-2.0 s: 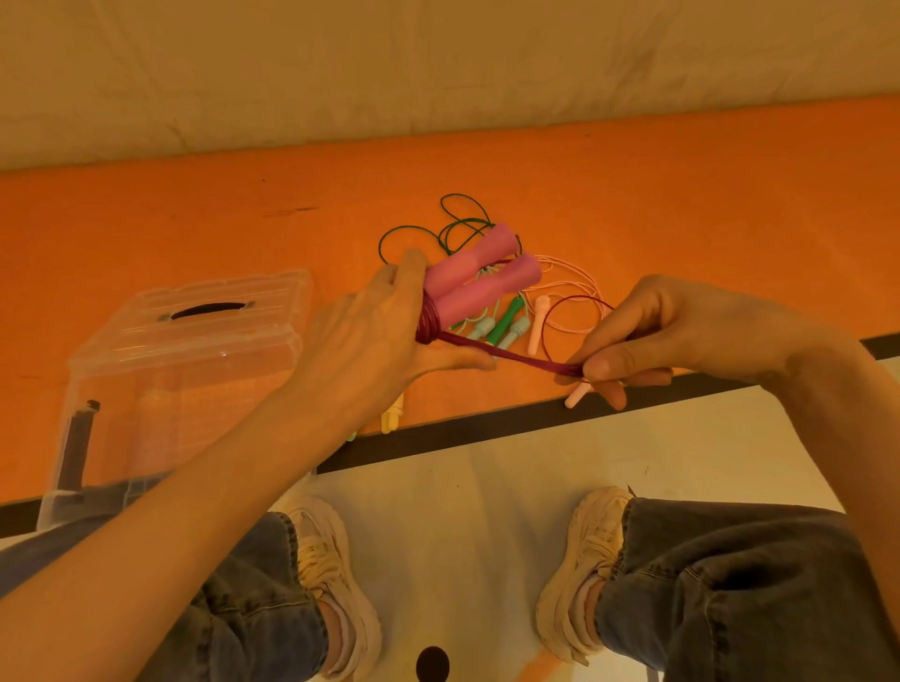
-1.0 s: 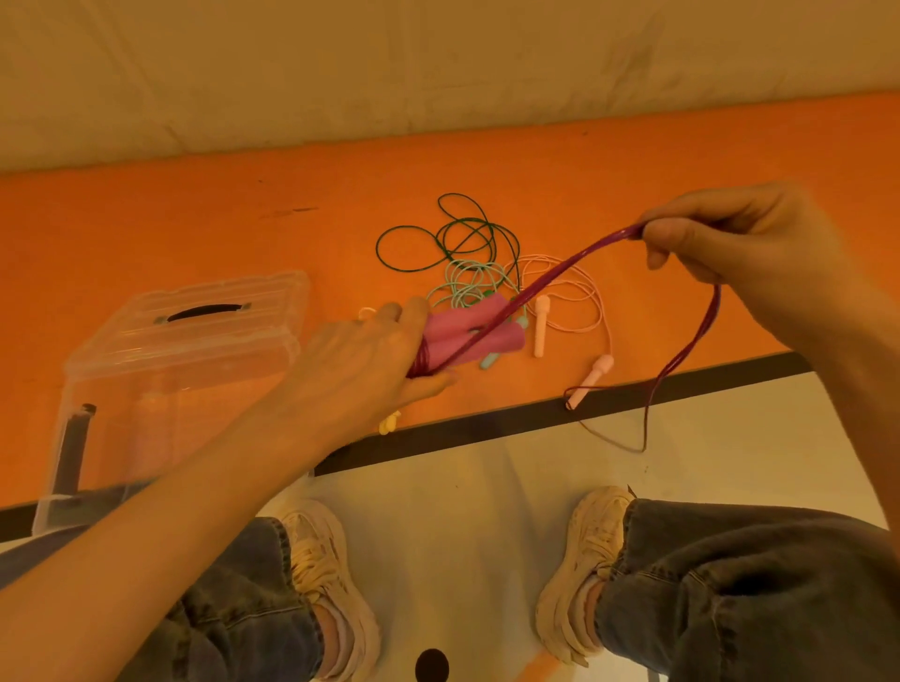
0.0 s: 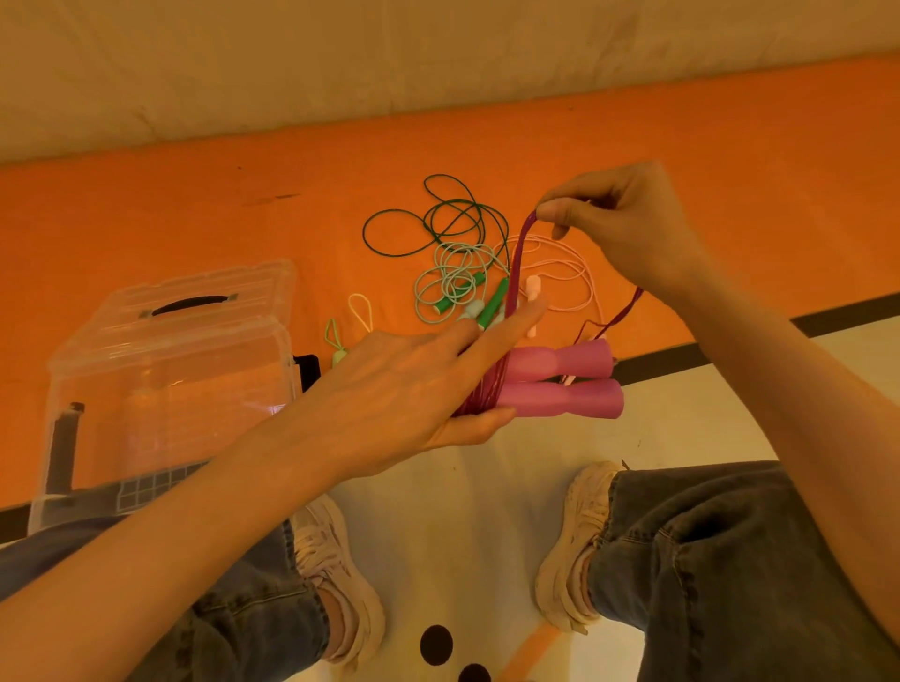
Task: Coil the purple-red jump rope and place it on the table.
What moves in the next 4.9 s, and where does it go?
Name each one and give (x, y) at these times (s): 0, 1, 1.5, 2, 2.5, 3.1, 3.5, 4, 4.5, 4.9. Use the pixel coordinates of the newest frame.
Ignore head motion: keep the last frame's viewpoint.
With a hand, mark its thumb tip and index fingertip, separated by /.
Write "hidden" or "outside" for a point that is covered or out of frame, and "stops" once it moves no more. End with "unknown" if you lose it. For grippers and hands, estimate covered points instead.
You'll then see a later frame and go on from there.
purple-red jump rope: (509, 382) (446, 265) (403, 237) (388, 237) (408, 264) (360, 250) (398, 309) (475, 395) (499, 387) (501, 404)
left hand: (521, 408)/(533, 300) (439, 261)/(447, 233) (450, 267)/(403, 215) (448, 274)/(375, 215) (447, 302)/(386, 236) (387, 291)/(338, 229) (423, 342)/(384, 291) (483, 432)/(467, 364) (518, 425)/(520, 275) (523, 454)/(513, 367)
right hand: (541, 204)/(535, 202) (561, 223)/(551, 224) (543, 280)/(540, 291) (540, 332)/(533, 348) (539, 350)/(515, 363) (605, 315)/(562, 322) (623, 248)/(610, 245) (528, 206)/(534, 205) (523, 220)/(528, 220) (511, 236)/(516, 232)

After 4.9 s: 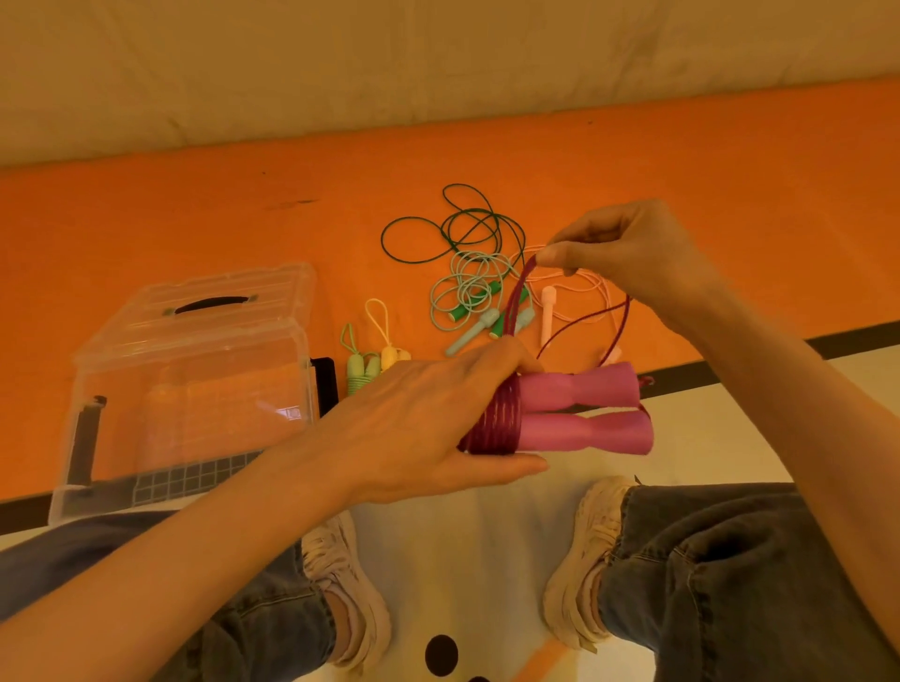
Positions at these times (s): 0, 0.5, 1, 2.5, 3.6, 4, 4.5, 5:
purple-red jump rope: (523, 413) (440, 269) (396, 236) (466, 341) (508, 390) (528, 398) (476, 305) (396, 243)
left hand: (546, 464)/(537, 378) (494, 314)/(464, 248) (457, 251)/(416, 224) (486, 360)/(451, 317) (531, 416)/(525, 267) (536, 431)/(552, 334) (507, 343)/(493, 271) (451, 264)/(397, 227)
right hand: (536, 247)/(541, 244) (594, 247)/(585, 258) (559, 288)/(558, 301) (602, 349)/(584, 346) (541, 239)/(536, 241) (522, 270)/(532, 276) (558, 257)/(547, 263) (569, 327)/(560, 336)

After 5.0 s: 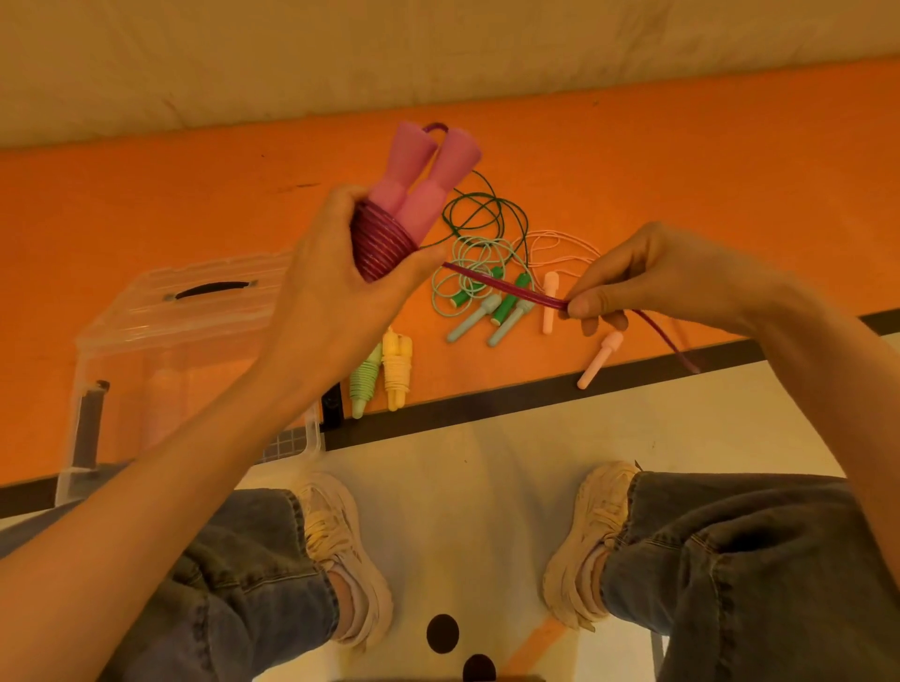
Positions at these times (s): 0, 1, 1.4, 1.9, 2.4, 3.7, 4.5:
purple-red jump rope: (397, 222) (440, 283) (432, 308) (479, 361) (508, 369) (431, 270) (446, 296)
left hand: (453, 244)/(397, 207) (467, 319)/(429, 253) (446, 341)/(425, 275) (505, 391)/(492, 331) (538, 402)/(520, 304) (461, 308)/(417, 237) (474, 325)/(435, 272)
right hand: (573, 309)/(563, 318) (578, 334)/(557, 340) (660, 277)/(638, 273) (576, 180)/(569, 170) (545, 220)/(541, 209) (541, 355)/(528, 360) (553, 334)/(522, 343)

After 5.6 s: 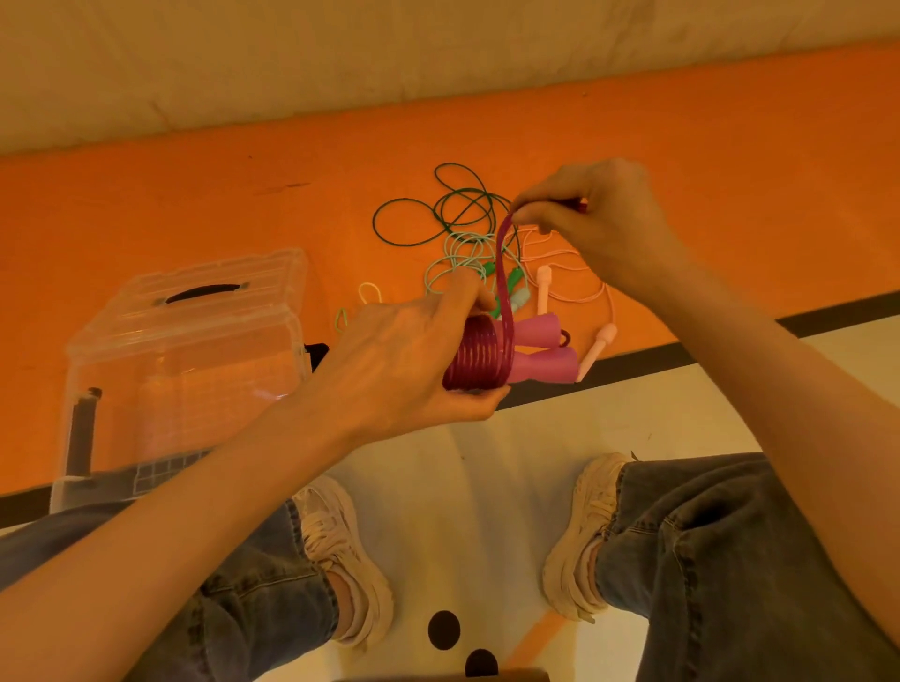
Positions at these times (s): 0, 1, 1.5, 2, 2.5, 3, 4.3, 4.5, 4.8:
purple-red jump rope: (492, 352) (467, 312) (461, 303) (448, 295) (475, 346) (452, 308) (457, 299) (460, 308) (472, 323)
left hand: (516, 391)/(491, 302) (496, 337)/(471, 270) (487, 334)/(465, 267) (486, 322)/(454, 270) (524, 374)/(483, 337) (502, 337)/(459, 300) (512, 326)/(493, 253) (510, 341)/(493, 267) (509, 358)/(490, 289)
right hand: (515, 208)/(508, 206) (512, 340)/(520, 362) (519, 346)/(500, 367) (537, 253)/(504, 310) (502, 400)/(454, 351) (503, 346)/(467, 286) (553, 296)/(503, 236) (572, 304)/(521, 255) (536, 246)/(518, 283)

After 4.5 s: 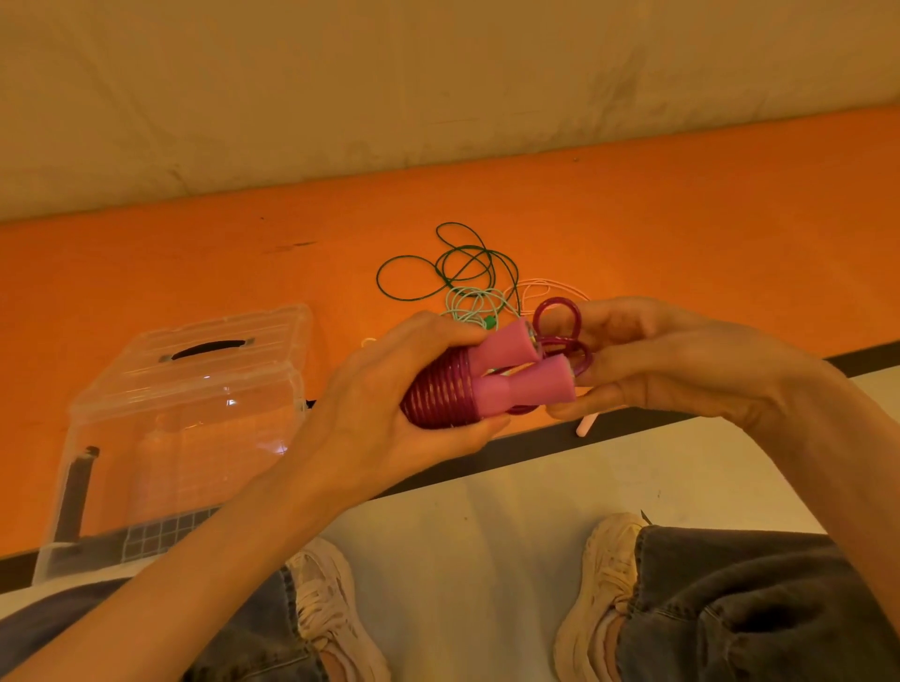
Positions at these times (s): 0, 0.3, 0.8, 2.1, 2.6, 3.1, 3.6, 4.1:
purple-red jump rope: (461, 385) (472, 397) (452, 377) (469, 385) (480, 422) (490, 413) (492, 422) (482, 415)
left hand: (511, 418)/(493, 344) (510, 433)/(490, 363) (507, 407)/(466, 338) (520, 448)/(478, 338) (513, 529)/(488, 366) (487, 509)/(494, 416) (516, 475)/(501, 418) (507, 483)/(494, 414)
right hand: (571, 384)/(519, 337) (533, 324)/(517, 357) (621, 216)/(567, 248) (503, 308)/(485, 312) (493, 347)/(480, 349) (502, 331)/(483, 336) (490, 352)/(477, 342) (491, 340)/(479, 332)

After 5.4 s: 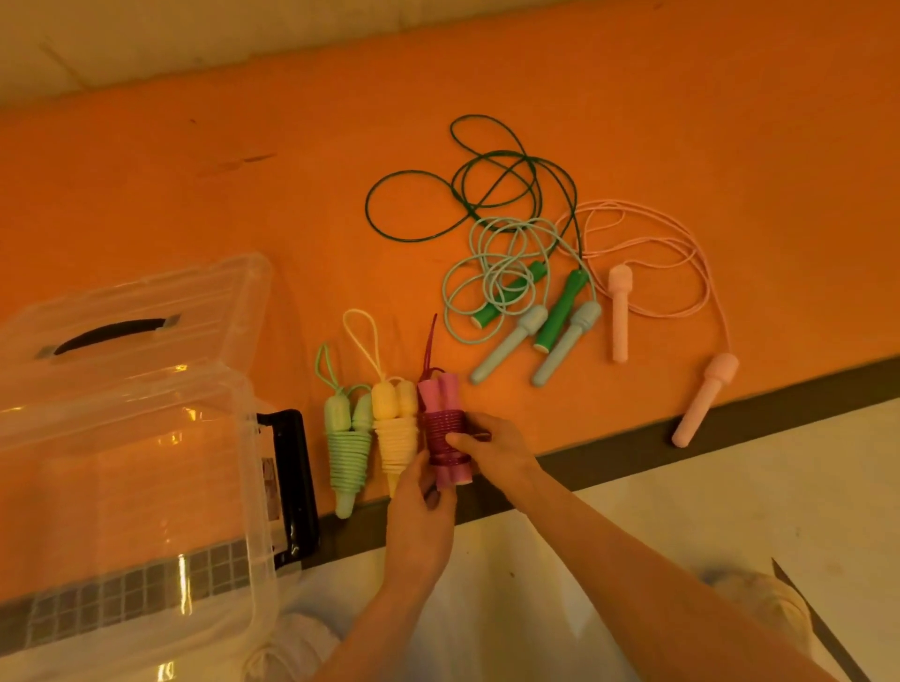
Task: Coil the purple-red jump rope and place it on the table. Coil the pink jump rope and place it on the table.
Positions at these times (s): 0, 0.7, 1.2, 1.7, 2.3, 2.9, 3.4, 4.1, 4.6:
purple-red jump rope: (446, 429) (448, 422) (468, 427) stops
light pink jump rope: (647, 281) (647, 281) (647, 281) (658, 275) (643, 300) (611, 328) (676, 420) (704, 469) (623, 530)
left hand: (450, 479)/(432, 443) (466, 477)/(446, 435) (540, 491)/(545, 457) (537, 500)/(551, 472) (602, 406)/(622, 384) (597, 439)/(612, 428) (717, 486)/(736, 456) outside unknown
right hand: (449, 438)/(450, 421) (459, 424)/(477, 404) (636, 391)/(632, 343) (703, 346)/(692, 336) (638, 474)/(618, 470) (705, 414)/(701, 407) (676, 534)/(730, 479) outside outside

